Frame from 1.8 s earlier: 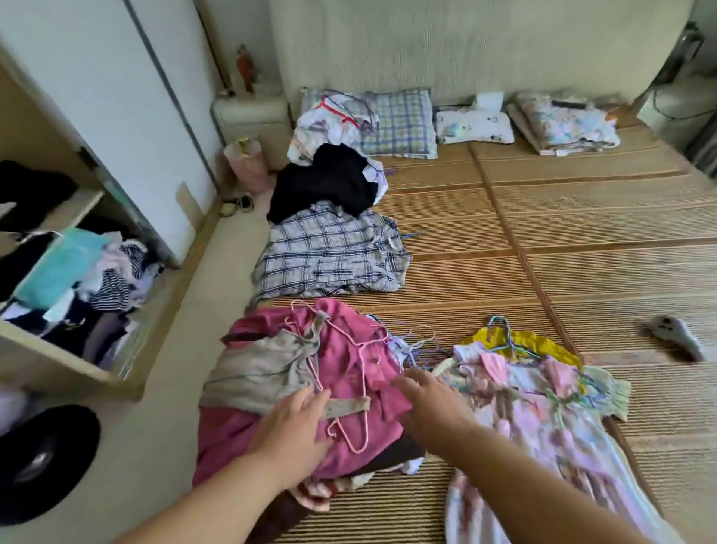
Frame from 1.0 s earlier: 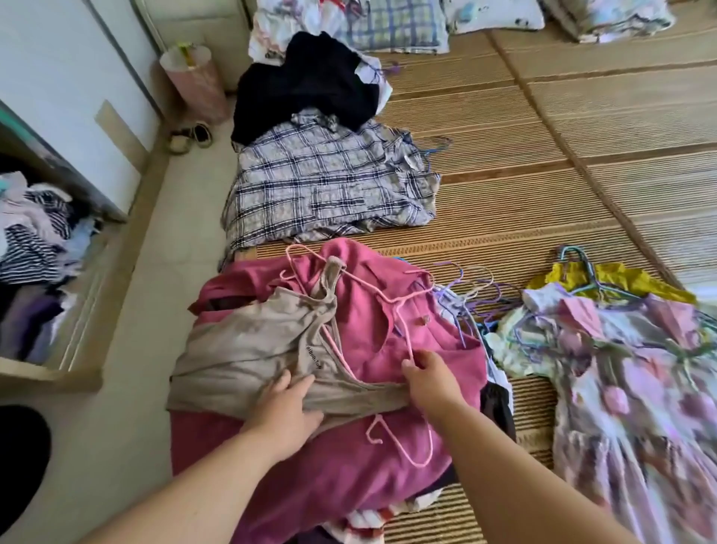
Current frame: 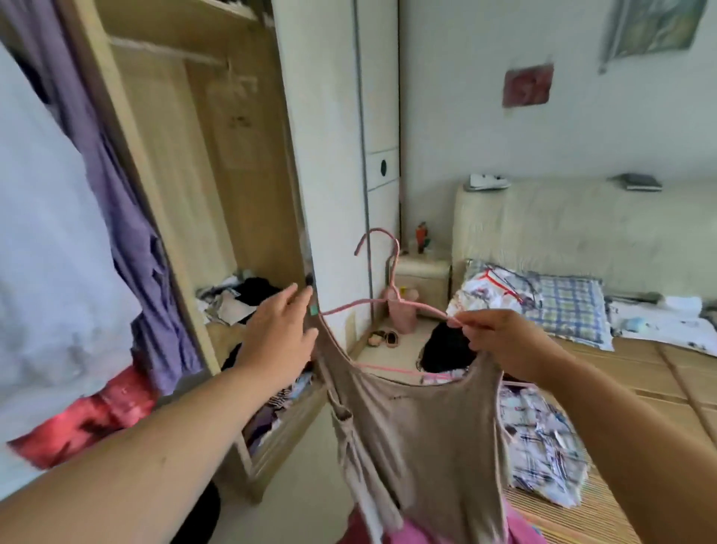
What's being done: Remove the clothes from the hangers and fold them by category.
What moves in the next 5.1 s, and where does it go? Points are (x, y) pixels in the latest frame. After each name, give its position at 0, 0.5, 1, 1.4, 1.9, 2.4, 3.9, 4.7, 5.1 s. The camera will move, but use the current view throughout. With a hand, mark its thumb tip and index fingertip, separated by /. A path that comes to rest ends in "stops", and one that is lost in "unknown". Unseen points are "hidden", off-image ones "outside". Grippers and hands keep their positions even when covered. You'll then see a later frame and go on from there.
beige tank top on pink hanger: (426, 449) (301, 415) (219, 385) (268, 363) (348, 295) (402, 250) (488, 291) (495, 292) (495, 292)
left hand: (312, 326)/(307, 288) (217, 294)/(221, 304) (178, 275)/(181, 284) (237, 276)/(236, 283) (327, 234)/(326, 239) (394, 205)/(394, 208) (493, 253)/(493, 257) (502, 253)/(517, 254) (441, 272)/(454, 276)
right hand: (463, 329)/(444, 328) (353, 289)/(340, 282) (297, 304)/(290, 304) (319, 300)/(306, 299) (395, 250)/(390, 249) (445, 219)/(447, 220) (526, 271)/(525, 275) (502, 254)/(518, 253) (431, 274)/(444, 278)

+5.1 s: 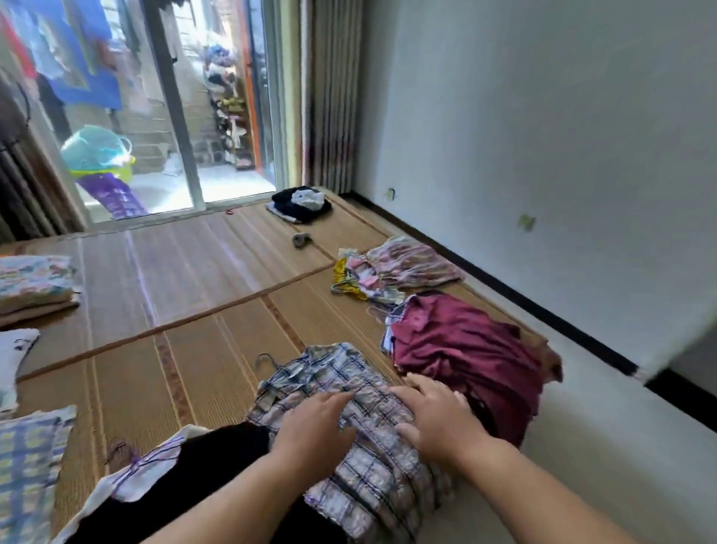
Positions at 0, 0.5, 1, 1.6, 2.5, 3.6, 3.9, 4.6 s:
magenta collared shirt on hanger: (470, 359) (470, 359) (470, 359) (470, 359) (451, 360) (507, 330) (508, 348) (384, 407)
left hand: (359, 420)/(356, 381) (531, 367)/(529, 343) (496, 300)/(489, 290) (469, 296)/(455, 292) (428, 343)/(407, 333) (464, 306)/(464, 306) (455, 295)/(451, 296) (334, 349)/(329, 354)
right hand: (391, 420)/(386, 381) (587, 389)/(577, 363) (521, 297)/(511, 287) (482, 279)/(468, 275) (433, 302)/(423, 302) (497, 254)/(498, 253) (498, 240)/(503, 238) (388, 308)/(390, 307)

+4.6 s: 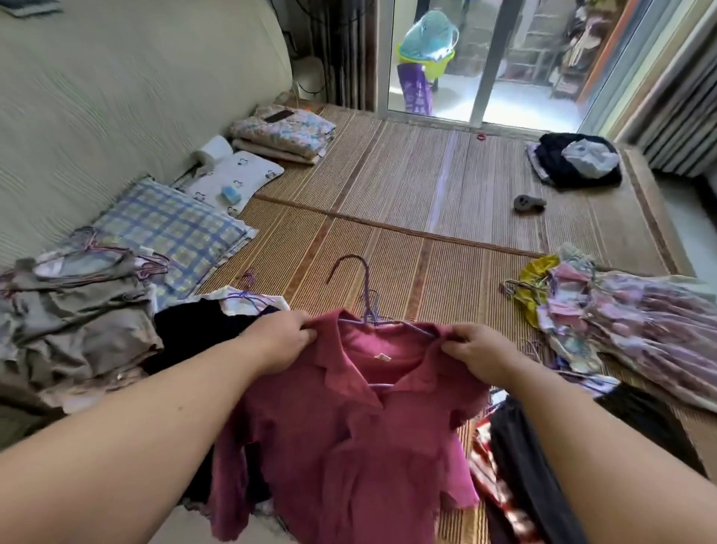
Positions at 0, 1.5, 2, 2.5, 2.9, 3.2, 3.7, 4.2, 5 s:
magenta collared shirt on hanger: (358, 437) (339, 399) stops
dark elastic-waist shorts on hanger: (583, 460) (583, 460) (583, 460) (583, 460) (583, 460) (619, 479) outside outside hidden
left hand: (315, 330)/(316, 330) (462, 451)/(463, 399) (599, 506)/(579, 452) (573, 449)/(551, 415) (544, 439)/(524, 408) (551, 430)/(527, 405) (590, 406)/(596, 414) outside unknown
right hand: (438, 343)/(436, 346) (494, 464)/(503, 413) (686, 512)/(680, 464) (656, 434)/(649, 403) (616, 408)/(614, 376) (639, 392)/(647, 404) outside outside unknown

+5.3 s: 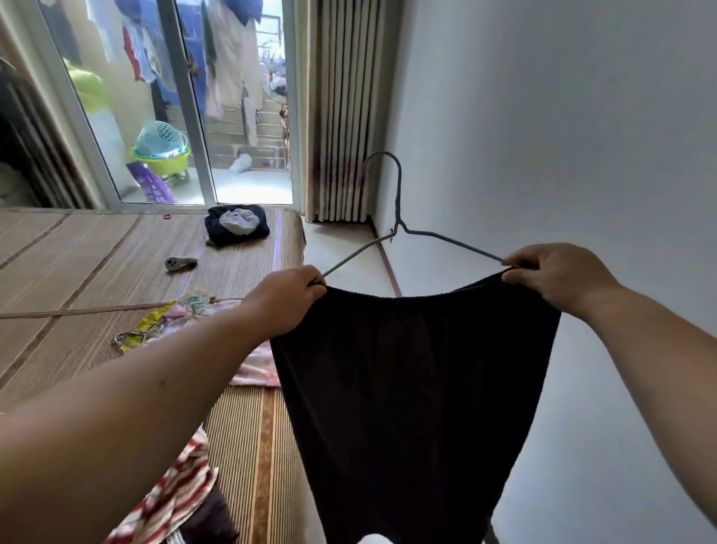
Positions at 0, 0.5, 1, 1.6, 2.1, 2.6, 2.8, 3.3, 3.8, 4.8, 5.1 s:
dark elastic-waist shorts on hanger: (409, 409) (389, 301) (352, 227) (268, 220) (250, 265) (233, 282) (232, 283) (229, 291) stops
left hand: (322, 284)/(322, 287) (320, 245)/(321, 249) (294, 201)/(298, 202) (218, 203)/(223, 202) (197, 254)/(192, 256) (182, 273)/(173, 277) (189, 270)/(171, 270) (206, 268)/(186, 272) (245, 349)/(212, 353) (62, 434)/(42, 428) (78, 453)/(72, 438)
right hand: (499, 274)/(497, 263) (426, 202)/(427, 204) (357, 151)/(356, 153) (261, 162)/(262, 166) (231, 219)/(235, 218) (208, 246)/(202, 249) (206, 249)/(194, 250) (199, 261)/(181, 266) (226, 333)/(196, 343) (134, 384)/(116, 375) (142, 410)/(134, 394)

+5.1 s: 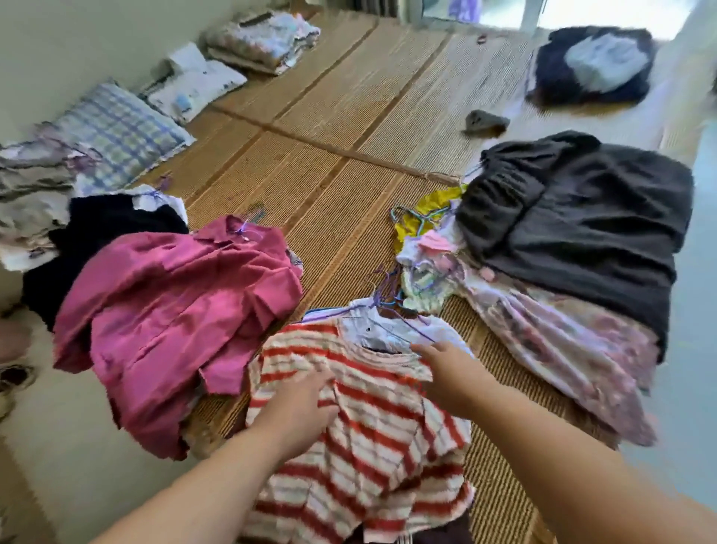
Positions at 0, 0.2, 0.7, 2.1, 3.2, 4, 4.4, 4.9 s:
red and cream striped shirt on hanger: (358, 437) (358, 437) (360, 408) outside outside (105, 242) (135, 249) (167, 244)
right hand: (413, 381)/(408, 340) (399, 375)/(406, 339) (408, 348)/(399, 351) unknown

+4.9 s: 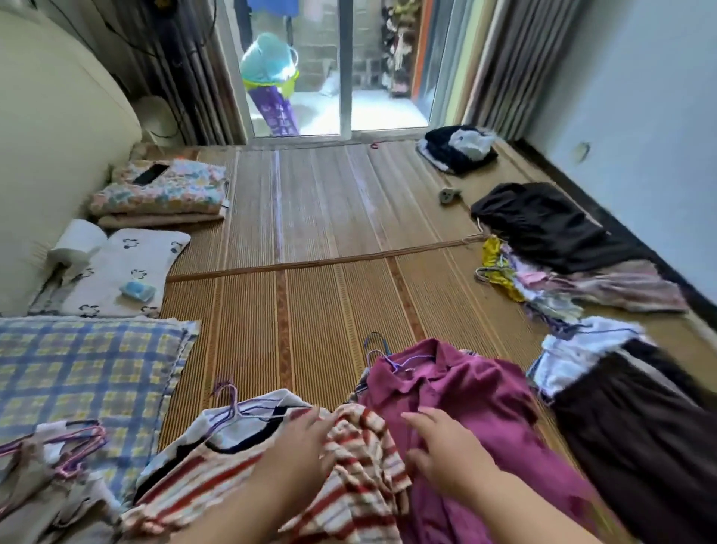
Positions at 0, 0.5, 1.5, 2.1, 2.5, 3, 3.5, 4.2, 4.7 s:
brown side-striped shorts on purple hanger: (639, 449) (639, 449) (639, 449) (639, 449) (638, 425) (687, 395) (700, 404) outside outside
white contrast-stitch shirt on hanger: (583, 348) (583, 348) (583, 348) (583, 348) (583, 348) (598, 360) (593, 373) (633, 379) (710, 327)
left hand: (342, 440)/(343, 399) outside outside/(690, 368) (599, 373)/(574, 357) (578, 349)/(558, 347) (573, 355)/(559, 355) (570, 362)/(564, 365) (633, 325)/(641, 332) outside
right hand: (408, 446)/(398, 408) outside outside (633, 345)/(618, 332) (632, 336)/(616, 337) outside/(715, 336) (708, 355)/(698, 335) (661, 289)/(654, 294) outside

